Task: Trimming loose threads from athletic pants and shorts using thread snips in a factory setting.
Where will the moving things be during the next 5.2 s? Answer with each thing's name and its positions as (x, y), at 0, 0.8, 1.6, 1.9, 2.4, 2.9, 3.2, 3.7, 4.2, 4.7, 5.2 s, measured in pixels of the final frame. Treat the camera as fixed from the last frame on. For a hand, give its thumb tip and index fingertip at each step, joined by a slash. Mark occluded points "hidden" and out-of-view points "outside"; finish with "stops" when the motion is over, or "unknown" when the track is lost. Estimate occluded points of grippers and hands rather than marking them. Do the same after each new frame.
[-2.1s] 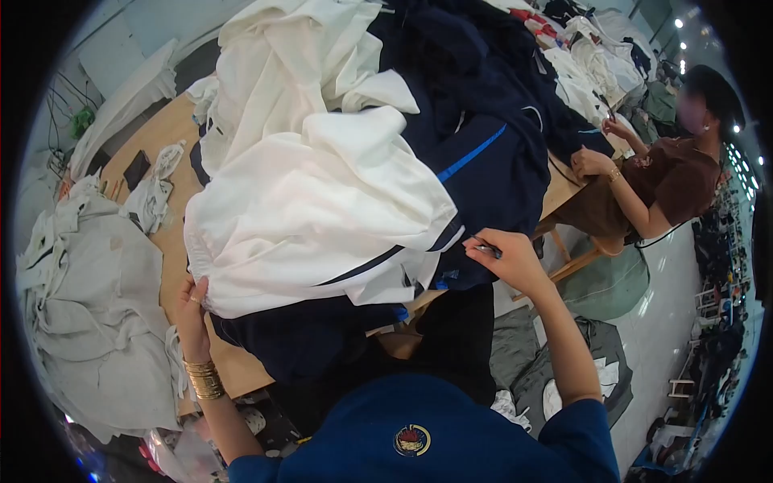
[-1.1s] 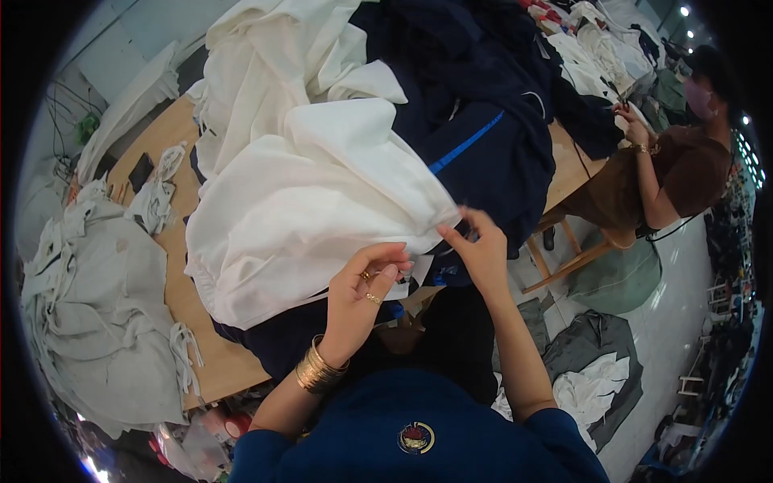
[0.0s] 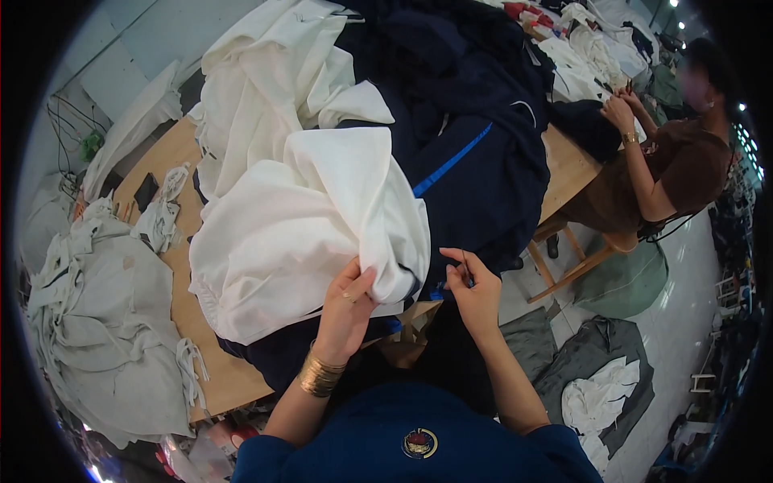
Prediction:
white shorts with navy stripe: (312, 229) (286, 256) (276, 261) (264, 262) (275, 259) (276, 258) (277, 257) (276, 255) (278, 257) (279, 265) (280, 265)
blue-handled thread snips: (466, 272) (400, 195) (367, 222) (379, 230) (375, 284) (389, 294) (379, 285) (368, 280) (394, 273) (412, 250) (412, 253)
left hand: (370, 267)/(383, 252) (205, 290)/(227, 260) (282, 285)/(221, 239) (325, 259)/(327, 248) (313, 251)/(327, 249) (319, 260)/(328, 255) (323, 261)/(331, 256) (326, 262)/(333, 256) (325, 262)/(332, 256) (288, 258)/(302, 247) (285, 261)/(296, 248)
right hand: (450, 266)/(449, 250) (375, 201)/(374, 213) (336, 246)/(342, 248) (344, 250)/(339, 237) (339, 273)/(331, 259) (352, 294)/(356, 286) (359, 296)/(375, 274) (350, 290)/(368, 275) (356, 278)/(373, 264) (385, 238)/(391, 259) (386, 239)/(392, 261)

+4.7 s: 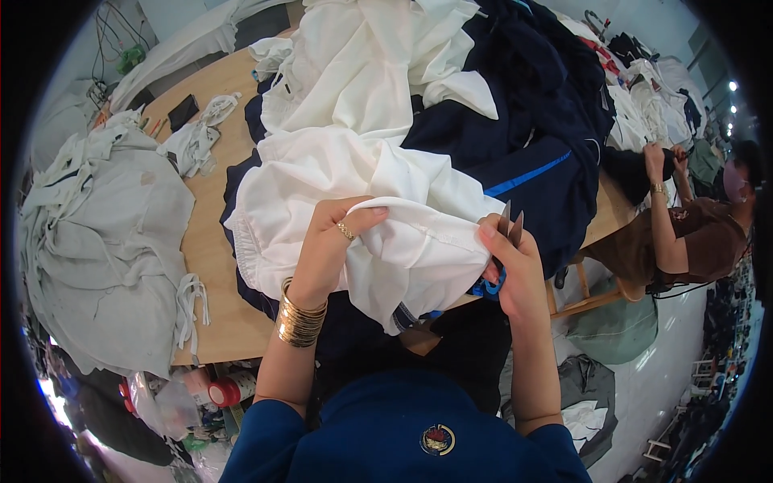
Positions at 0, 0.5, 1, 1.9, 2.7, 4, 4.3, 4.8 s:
white shorts with navy stripe: (362, 220) (364, 220) (366, 223) (348, 219) (363, 225) (546, 309) (534, 344) (516, 355)
blue-handled thread snips: (505, 242) (505, 244) (532, 230) (549, 211) (446, 227) (654, 350) (647, 358) (567, 360)
left hand: (379, 215)/(390, 208) (374, 217)/(382, 208) (353, 207)/(361, 197) (241, 252)/(245, 247) (306, 254)/(299, 216) (493, 216)/(473, 231) (508, 335)/(509, 325) (523, 346)/(524, 349)
right hand: (483, 224)/(481, 244) (485, 225)/(482, 246) (523, 204)/(513, 216) (527, 200)/(519, 204) (413, 230)/(416, 220) (640, 343)/(635, 344) (631, 358)/(626, 359) (557, 347)/(559, 352)

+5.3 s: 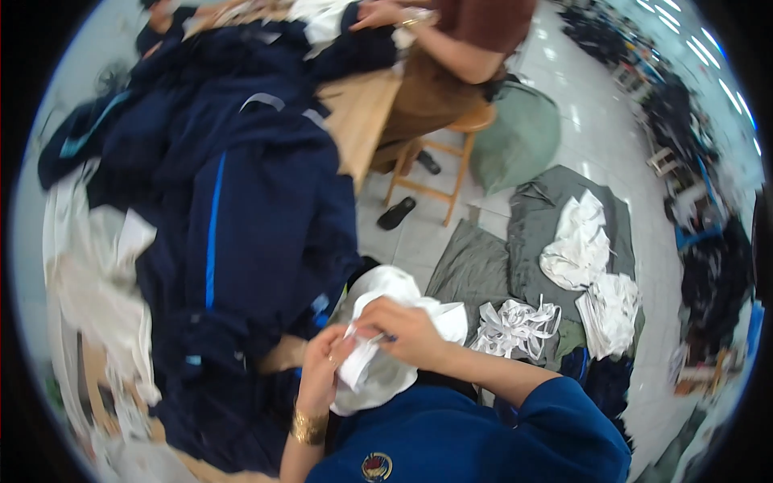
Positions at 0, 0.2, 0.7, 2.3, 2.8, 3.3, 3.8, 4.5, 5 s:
white shorts with navy stripe: (386, 338) (400, 334) (382, 332) (364, 336) stops
blue-handled thread snips: (380, 337) (366, 330) (424, 302) (397, 320) (400, 324) (404, 317) (415, 287) (406, 316) (412, 297)
right hand: (370, 334)/(362, 324) (368, 328)/(364, 322) (407, 300)/(403, 292) (386, 340)/(393, 313) (393, 340)/(395, 317) (393, 334)/(395, 313) (384, 297)/(394, 273) (378, 330)/(382, 319) (390, 306)/(380, 293)

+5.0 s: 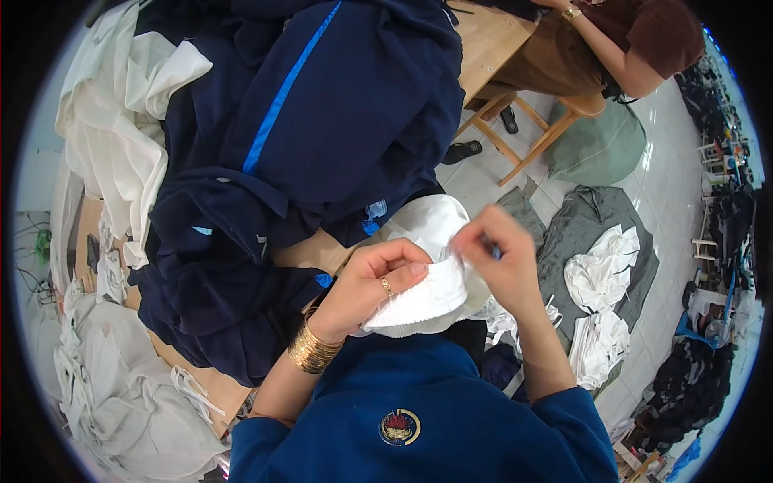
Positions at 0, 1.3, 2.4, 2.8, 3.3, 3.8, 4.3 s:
white shorts with navy stripe: (423, 272) (428, 260) (428, 292) (433, 270) (445, 282) (451, 286) (449, 288)
blue-handled thread snips: (490, 246) (450, 330) (442, 266) (443, 242) (471, 232) (472, 248) (480, 236)
left hand: (421, 266)/(429, 269) (392, 241)/(381, 218) (379, 254)/(372, 240) (367, 237)/(361, 223) (396, 239)/(401, 224) (407, 253)/(414, 238) (409, 260)/(415, 247)
right hand: (462, 245)/(458, 227) (453, 317)/(437, 300) (409, 269)/(413, 234) (420, 243)/(440, 238) (452, 233)/(454, 206) (453, 265)/(468, 216) (459, 253)/(474, 211)

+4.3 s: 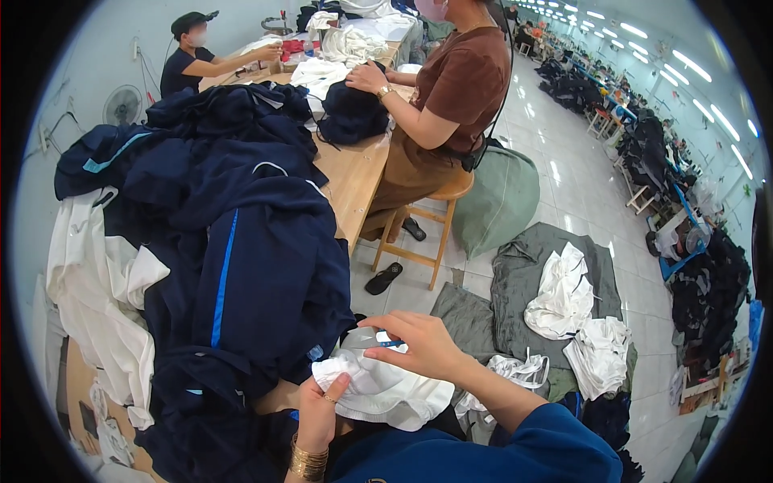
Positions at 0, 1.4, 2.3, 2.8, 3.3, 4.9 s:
white shorts with navy stripe: (384, 384) (358, 378) (313, 412) hidden outside hidden
blue-handled thread snips: (377, 339) (396, 349) (286, 336) (253, 310) (230, 289) (325, 338)
left hand: (344, 376)/(347, 366) (343, 366)/(353, 359) (324, 401)/(314, 380) unknown
right hand: (368, 356)/(365, 326) (383, 367)/(391, 345) (252, 362)/(255, 340) (205, 274)/(195, 246) (221, 303)/(209, 275) (311, 353)/(307, 342)

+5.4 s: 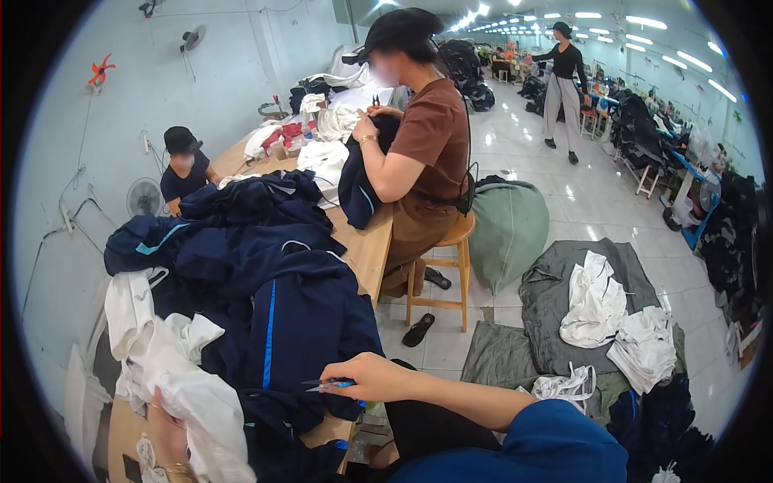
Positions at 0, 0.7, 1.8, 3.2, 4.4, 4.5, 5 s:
white shorts with elastic waistband: (187, 392) (212, 399) (220, 403) (259, 425) stops
blue-handled thread snips: (331, 385) (241, 373) (165, 320) (328, 407) (326, 405) (323, 414) (332, 404)
left hand: (151, 385)/(164, 372) (210, 441)/(202, 422) (124, 421)/(127, 418) outside (310, 425)/(302, 413) (311, 426)/(303, 415) (306, 429)/(295, 418)
right hand: (328, 391)/(327, 384) (238, 397)/(221, 360) (177, 342)/(176, 320) (327, 416)/(304, 402) (314, 410)/(298, 402) (313, 412)/(294, 406) (320, 409)/(312, 405)

